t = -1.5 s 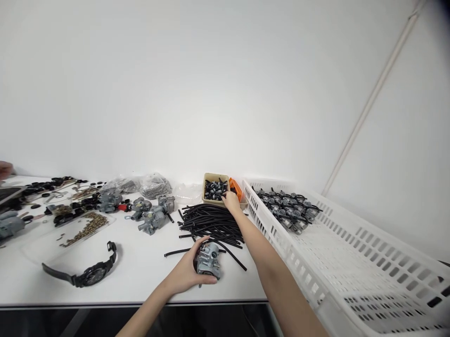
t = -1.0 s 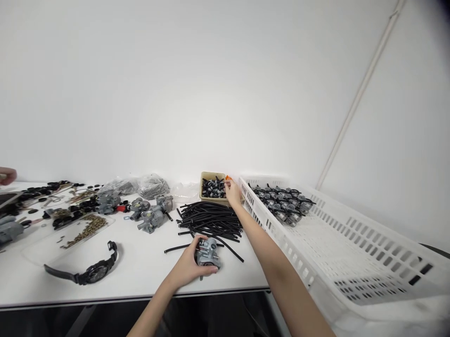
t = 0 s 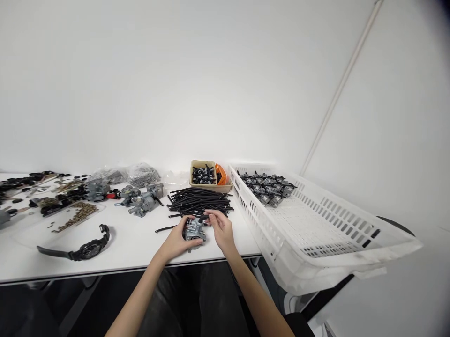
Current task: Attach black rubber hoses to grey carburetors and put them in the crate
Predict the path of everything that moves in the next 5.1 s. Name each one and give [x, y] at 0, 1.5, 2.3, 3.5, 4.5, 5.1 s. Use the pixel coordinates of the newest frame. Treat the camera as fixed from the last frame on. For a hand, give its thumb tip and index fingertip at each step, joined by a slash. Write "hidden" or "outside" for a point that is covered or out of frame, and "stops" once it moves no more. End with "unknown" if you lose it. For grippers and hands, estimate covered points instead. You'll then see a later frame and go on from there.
left hand: [202, 239]/[196, 220] [206, 232]/[194, 207] [206, 233]/[195, 208] [208, 238]/[196, 210] stops
right hand: [210, 215]/[205, 211] [206, 219]/[207, 215] [208, 217]/[206, 215] [204, 220]/[203, 219] stops

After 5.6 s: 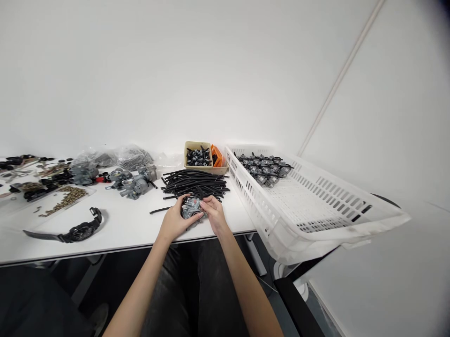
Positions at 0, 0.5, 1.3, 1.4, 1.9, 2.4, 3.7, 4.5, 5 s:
grey carburetor: [191, 209] [192, 208] [193, 210] [192, 209] [192, 209] [192, 209] [192, 208] [187, 206] [161, 202]
left hand: [200, 213]/[191, 196] [201, 214]/[192, 196] [202, 216]/[193, 196] [202, 216]/[192, 196] [202, 216]/[192, 196] [201, 216]/[192, 196] [201, 216]/[192, 195] [195, 207]/[188, 196] [138, 199]/[159, 190]
right hand: [201, 203]/[204, 202] [199, 204]/[199, 199] [197, 205]/[199, 201] [200, 203]/[199, 199] [199, 204]/[202, 202] [200, 203]/[199, 201] [200, 202]/[198, 200] [205, 197]/[201, 194] [180, 187]/[178, 184]

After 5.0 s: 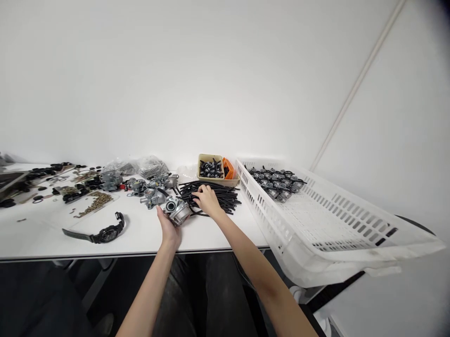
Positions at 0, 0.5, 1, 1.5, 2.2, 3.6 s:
black rubber hose: hidden [222, 174] [202, 211] [204, 213] [235, 225] [238, 224]
left hand: [158, 207]/[176, 199] [169, 203]/[176, 200] [169, 203]/[177, 204] [167, 203]/[176, 202] [154, 208]/[169, 204] [169, 204]/[180, 203]
right hand: [194, 198]/[192, 194] [225, 164]/[229, 159] [203, 208]/[206, 207] [201, 221]/[194, 220] [242, 190]/[247, 178] [201, 218]/[200, 220]

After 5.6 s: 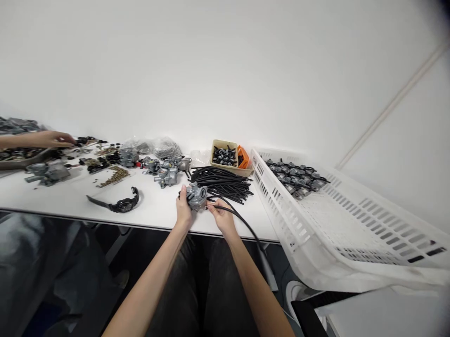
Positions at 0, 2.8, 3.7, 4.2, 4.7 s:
grey carburetor: [197, 198] [202, 202] [203, 207] stops
black rubber hose: [243, 221] [220, 186] [197, 179] [186, 188] [189, 205]
left hand: [181, 187]/[193, 189] [191, 187]/[204, 193] [195, 187]/[210, 196] [192, 186]/[206, 196] [198, 193]/[203, 196]
right hand: [206, 206]/[212, 212] [210, 207]/[221, 199] [210, 212]/[212, 194] [208, 217]/[214, 191] [211, 213]/[216, 189]

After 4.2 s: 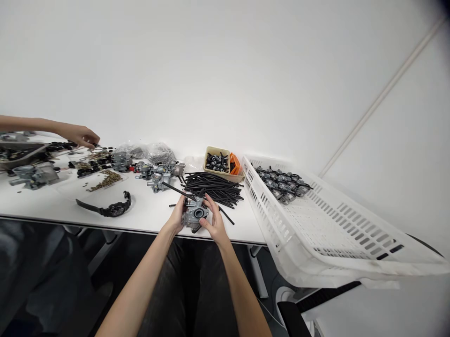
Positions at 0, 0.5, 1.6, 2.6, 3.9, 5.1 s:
grey carburetor: [195, 213] [196, 212] [190, 198] [192, 201] [193, 207] [192, 213]
black rubber hose: [180, 192] [183, 208] [196, 208] [201, 208] [194, 214] [193, 221]
left hand: [185, 190]/[199, 199] [191, 197]/[196, 200] [191, 195]/[186, 190] [187, 193]/[188, 194] [187, 193]/[194, 195] [191, 198]/[195, 200]
right hand: [200, 219]/[206, 195] [203, 215]/[208, 193] [197, 213]/[195, 210] [202, 212]/[200, 211] [202, 210]/[205, 196] [206, 210]/[202, 199]

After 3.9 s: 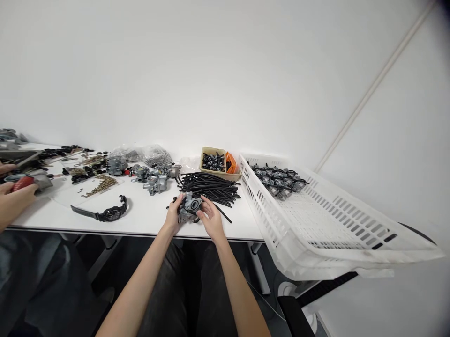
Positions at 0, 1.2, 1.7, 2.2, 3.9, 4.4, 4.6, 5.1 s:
grey carburetor: [190, 207] [189, 213] [192, 208] [207, 203] [293, 187] [296, 189] stops
black rubber hose: [191, 214] [190, 221] [200, 210] [214, 209] hidden hidden hidden hidden
right hand: [198, 210]/[201, 196] [202, 210]/[199, 199] [193, 216]/[203, 195] [202, 215]/[220, 193] [294, 193]/[297, 180] [297, 179]/[297, 165] unknown

